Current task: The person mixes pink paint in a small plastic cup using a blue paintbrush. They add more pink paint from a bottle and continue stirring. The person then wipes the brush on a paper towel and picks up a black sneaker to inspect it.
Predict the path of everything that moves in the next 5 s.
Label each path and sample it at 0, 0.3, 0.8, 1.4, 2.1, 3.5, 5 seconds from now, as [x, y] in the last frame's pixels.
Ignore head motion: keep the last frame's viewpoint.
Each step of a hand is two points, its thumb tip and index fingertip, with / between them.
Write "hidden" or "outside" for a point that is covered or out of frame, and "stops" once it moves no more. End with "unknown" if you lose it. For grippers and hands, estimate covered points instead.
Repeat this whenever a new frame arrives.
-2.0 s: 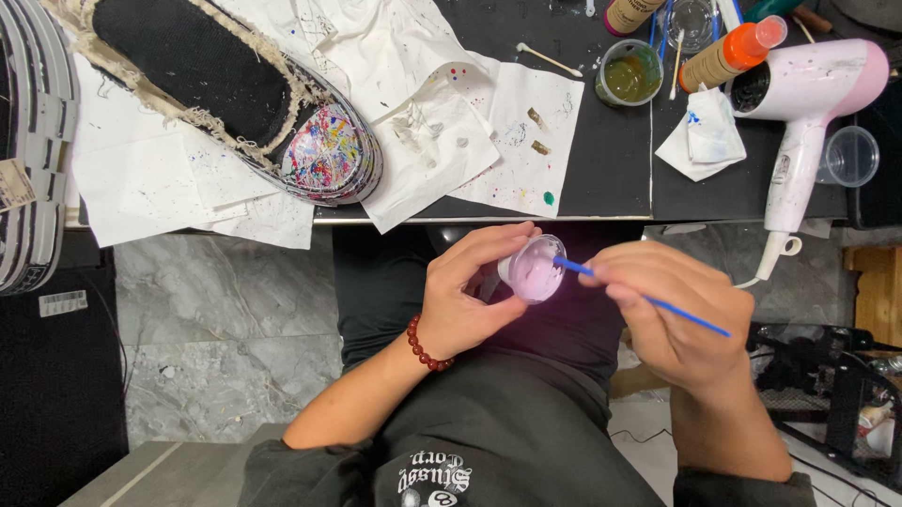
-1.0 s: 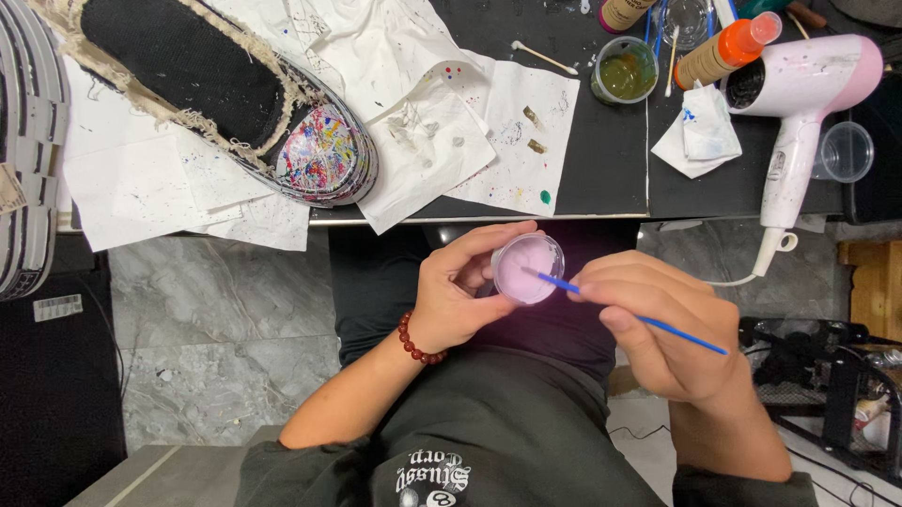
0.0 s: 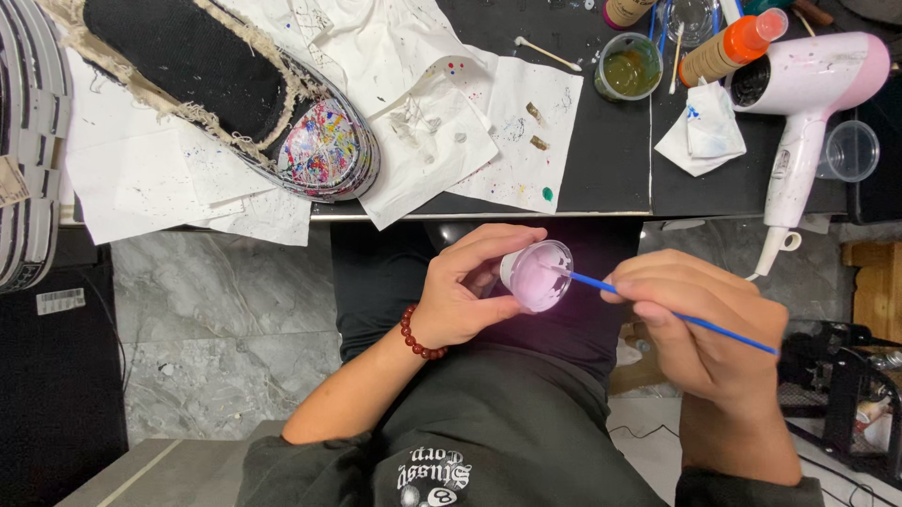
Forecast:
small plastic cup of pink paint: [537, 275] [540, 275] [537, 272] [529, 260] [513, 249] [505, 238] [512, 237]
blue paintbrush: [657, 307] [674, 315] [674, 299] [660, 257] [641, 243] [681, 251] [602, 163]
left hand: [527, 310]/[531, 240] [529, 311]/[532, 239] [528, 310]/[528, 234] [521, 298]/[521, 225] [513, 286]/[502, 219] [504, 271]/[488, 208] [511, 266]/[503, 200]
right hand: [627, 298]/[622, 287] [662, 303]/[642, 287] [698, 312]/[662, 290] [695, 257]/[661, 253] [668, 240]/[639, 240] [717, 243]/[676, 247] [613, 173]/[602, 160]

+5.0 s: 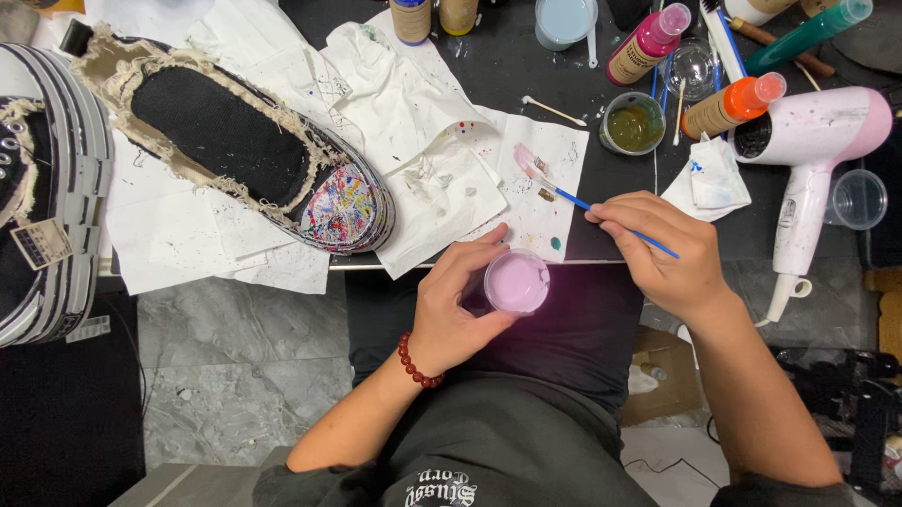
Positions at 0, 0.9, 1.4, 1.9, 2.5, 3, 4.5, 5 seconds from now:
small plastic cup of pink paint: [516, 282] [523, 279] [541, 288] [545, 288] [624, 203] [621, 196] stops
blue paintbrush: [599, 213] [731, 270] [645, 310] [704, 309] [791, 213] [749, 261] [616, 288] [573, 300]
black sneaker with paint-splattered toe: [240, 141] [240, 141] [240, 141] [240, 141] [240, 141] [240, 141] [179, 70] [146, 62]
left hand: [516, 309]/[506, 248] [517, 304]/[510, 245] [536, 310]/[526, 255] [543, 309]/[531, 250] [615, 231]/[611, 155] [609, 220]/[612, 138] [126, 29]/[37, 44] [76, 8]/[38, 35]
right hand: [610, 222]/[598, 211] [732, 253]/[703, 252] [610, 299]/[620, 292] [685, 289]/[677, 287] [837, 272]/[814, 261] [764, 348]/[745, 306] [635, 355]/[626, 321] [572, 345]/[581, 303]

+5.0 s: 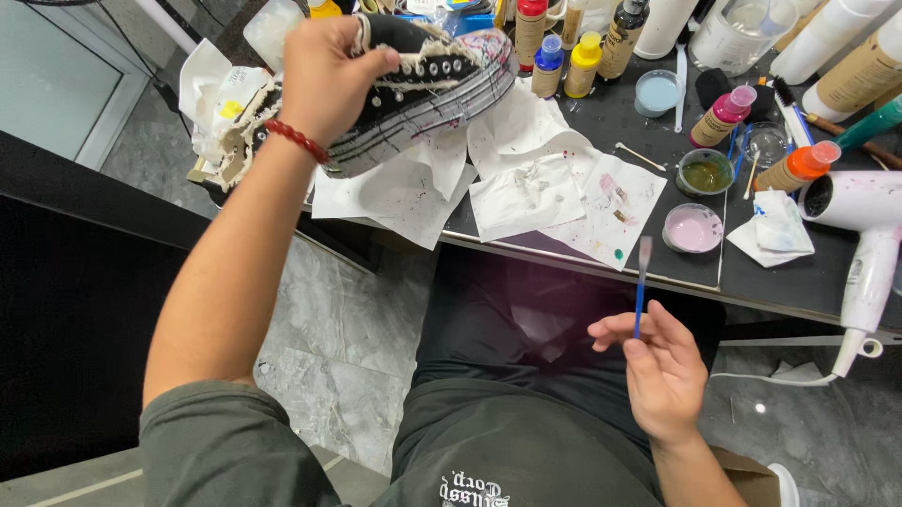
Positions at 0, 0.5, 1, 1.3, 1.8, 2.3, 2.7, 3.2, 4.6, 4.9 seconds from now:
blue paintbrush: [640, 299] [523, 250] [490, 228] [498, 210] [500, 205] [507, 211] [504, 217] [445, 234] [428, 252] [439, 232]
black sneaker with paint-splattered toe: [409, 87] [432, 130] stops
left hand: [391, 58]/[368, 68] [420, 208]/[411, 195] [492, 237]/[483, 208] [499, 216]/[493, 196] [527, 235]/[518, 219] [513, 217]/[505, 197] [499, 229]/[487, 205] [445, 237]/[428, 224] [410, 238]/[395, 227] [436, 265]/[413, 252]
right hand: [634, 342]/[646, 300] [525, 269]/[524, 255] [497, 246]/[493, 240] [503, 237]/[496, 237] [500, 230]/[502, 236] [509, 239]/[504, 246] [508, 236]/[498, 244] [457, 240]/[457, 241] [430, 256]/[432, 255] [442, 237]/[445, 239]

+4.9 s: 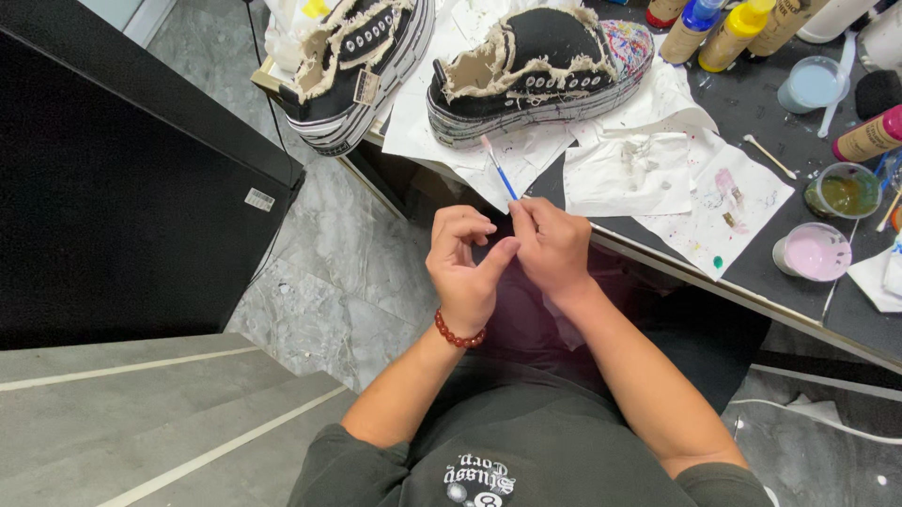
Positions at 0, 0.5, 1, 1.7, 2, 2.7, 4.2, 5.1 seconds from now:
blue paintbrush: [513, 194] [586, 242] [730, 346] outside [895, 268] [890, 273] [627, 204] [600, 214]
left hand: [506, 230]/[485, 212] [479, 225]/[495, 203] [611, 223]/[615, 200] [591, 217]/[596, 210] [598, 228]/[611, 209] [592, 245]/[606, 231] [633, 218]/[629, 173] [578, 227]/[572, 185]
right hand: [515, 201]/[518, 204] [589, 257]/[592, 260] [729, 361]/[727, 357] outside outside outside [617, 229]/[616, 229] [606, 224]/[608, 228]

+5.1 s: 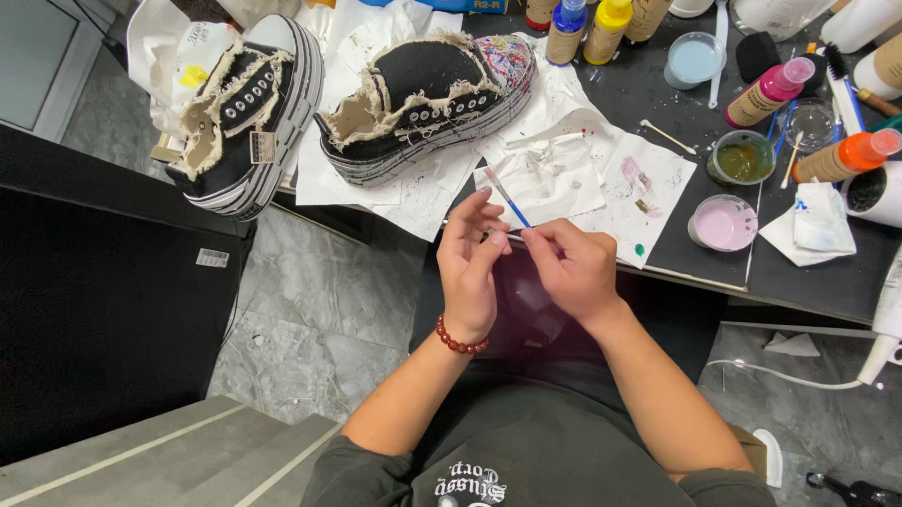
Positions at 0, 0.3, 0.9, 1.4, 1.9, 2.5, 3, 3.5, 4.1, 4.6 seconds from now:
blue paintbrush: [521, 220] [509, 223] [495, 227] [492, 236] [473, 210] [553, 195] [513, 221] [514, 225] [528, 218] [640, 184]
crumpled stained white paper towel: [545, 180] [545, 180] [545, 180] [545, 180] [545, 180] [545, 180] [545, 180] [545, 180] [557, 197] [553, 192]
left hand: [499, 238]/[490, 196] [483, 231]/[478, 190] [466, 233]/[465, 205] [483, 232]/[473, 211] [473, 243]/[443, 202] [452, 242]/[441, 226] [433, 224]/[436, 218] [431, 200]/[430, 192] [454, 200]/[456, 186] [488, 214]/[496, 201]
right hand: [529, 230]/[533, 233] [515, 231]/[519, 235] [507, 237]/[509, 241] [503, 248]/[503, 252] [483, 214]/[487, 221] [552, 207]/[547, 217] [524, 230]/[512, 219] [525, 236]/[501, 226] [539, 230]/[535, 213] [645, 200]/[622, 205]

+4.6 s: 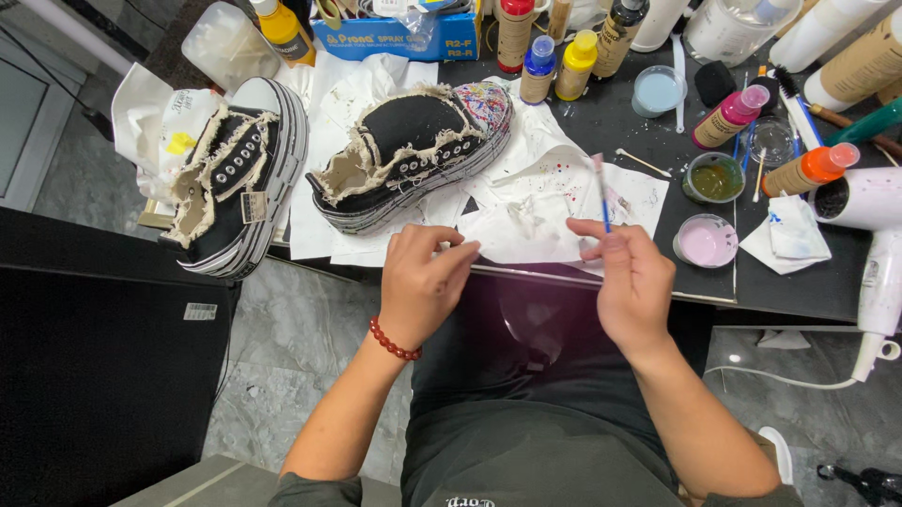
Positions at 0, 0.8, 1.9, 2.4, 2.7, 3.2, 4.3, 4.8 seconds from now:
blue paintbrush: [606, 215] [617, 213] [523, 278] [566, 280] [536, 261] [539, 245] [501, 180] [561, 223]
crumpled stained white paper towel: [527, 228] [492, 227] [490, 232] [504, 227] [501, 216] [507, 226] [475, 233] [491, 234]
left hand: [468, 257]/[475, 244] [418, 223]/[422, 212] [427, 228]/[429, 225] [438, 223]/[448, 206] [431, 214]/[439, 203] [441, 220]/[452, 204] [471, 270]/[431, 223] [463, 279]/[428, 233]
right hand: [613, 230]/[592, 235] [625, 221]/[591, 234] [528, 290]/[546, 289] [572, 290]/[581, 293] [545, 279]/[557, 277] [546, 263]/[555, 230] [511, 192]/[506, 177] [569, 235]/[558, 234]

